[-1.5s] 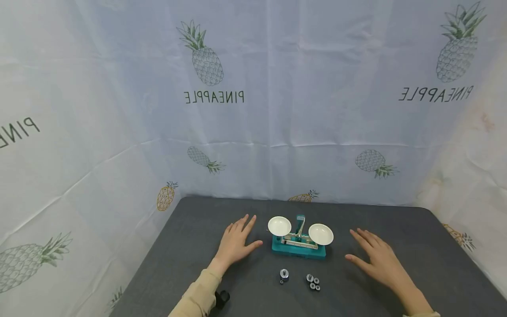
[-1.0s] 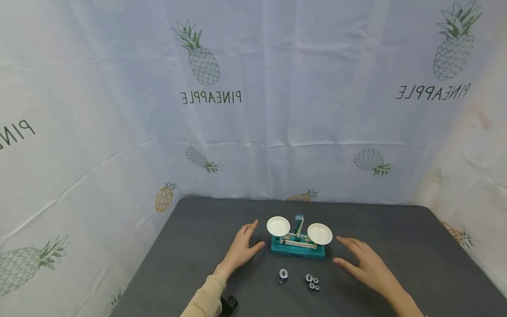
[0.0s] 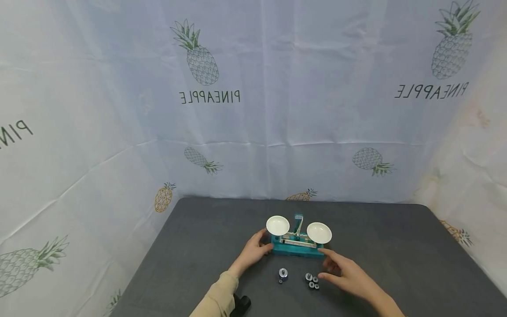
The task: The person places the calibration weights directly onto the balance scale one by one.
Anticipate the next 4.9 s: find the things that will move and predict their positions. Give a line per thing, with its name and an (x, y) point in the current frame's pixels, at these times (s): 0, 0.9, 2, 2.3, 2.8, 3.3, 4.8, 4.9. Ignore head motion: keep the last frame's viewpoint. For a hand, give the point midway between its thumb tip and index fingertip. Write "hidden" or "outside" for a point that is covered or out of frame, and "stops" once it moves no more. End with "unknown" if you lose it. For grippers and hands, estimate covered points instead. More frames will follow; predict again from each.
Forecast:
medium silver calibration weight: (314, 280) (314, 280) (314, 279) (314, 279) (314, 279) (317, 272) (322, 229) (321, 229)
right hand: (321, 266) (314, 282) (315, 285) (315, 285) (315, 285) (317, 279) (322, 234) (321, 234)

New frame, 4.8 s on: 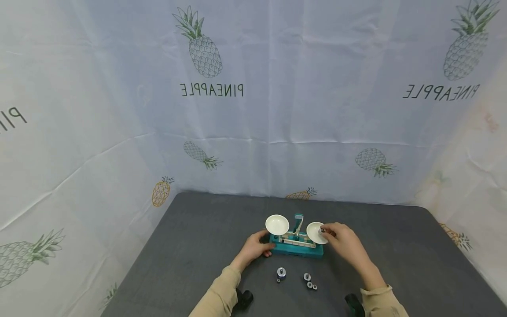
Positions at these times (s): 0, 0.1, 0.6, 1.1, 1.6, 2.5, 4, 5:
medium silver calibration weight: (323, 230) (322, 230) (317, 230) (315, 229) stops
right hand: (323, 235) (322, 234) (317, 234) (315, 233) (315, 234) (320, 240) (314, 283) (316, 294)

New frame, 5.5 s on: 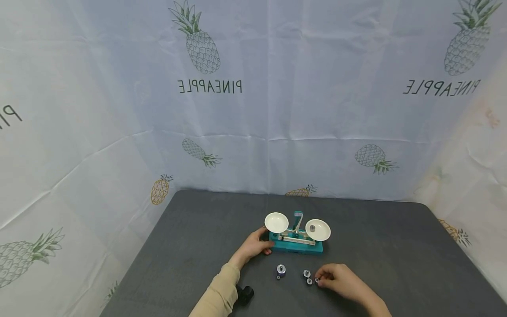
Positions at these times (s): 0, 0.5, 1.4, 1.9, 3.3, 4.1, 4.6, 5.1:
small silver calibration weight: (318, 281) (322, 263) (319, 227) stops
right hand: (318, 288) (321, 268) (321, 232) (319, 230) (320, 232) (316, 251) (312, 264) (309, 275)

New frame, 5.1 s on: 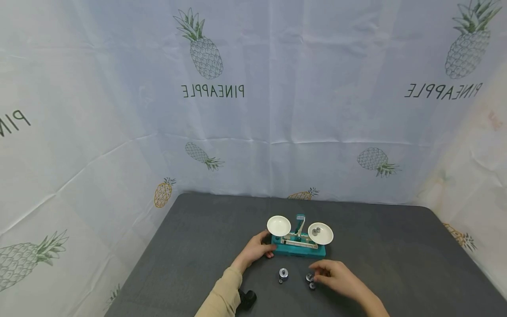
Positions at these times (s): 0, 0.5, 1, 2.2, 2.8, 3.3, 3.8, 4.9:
larger silver calibration weight: (310, 277) (310, 277) (309, 277) (316, 256) (322, 235) (321, 233) stops
right hand: (311, 278) (310, 282) (309, 282) (315, 261) (321, 239) (321, 238) (320, 237) (319, 245)

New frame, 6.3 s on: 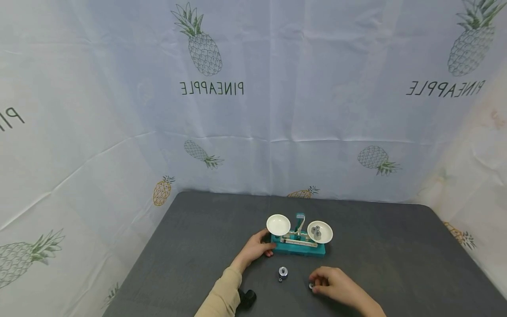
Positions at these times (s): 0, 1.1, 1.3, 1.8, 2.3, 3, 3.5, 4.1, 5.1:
medium silver calibration weight: (311, 285) (313, 283) (318, 278) (326, 252) (329, 233) (325, 231) stops
right hand: (311, 291) (313, 290) (317, 284) (327, 256) (329, 237) (324, 236) (325, 234) (328, 231) (323, 245)

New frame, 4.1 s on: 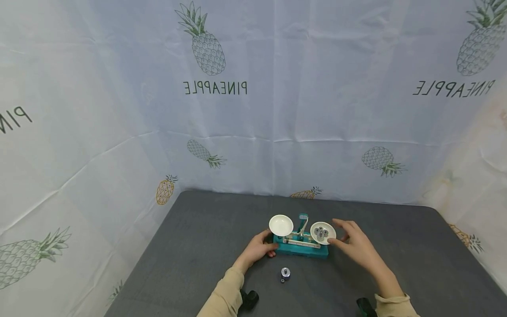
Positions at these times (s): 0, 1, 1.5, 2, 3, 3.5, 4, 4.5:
left hand: (278, 241) (278, 240) (279, 241) (278, 241) (277, 240) (276, 249) (287, 267) (289, 276)
right hand: (332, 232) (326, 246) stops

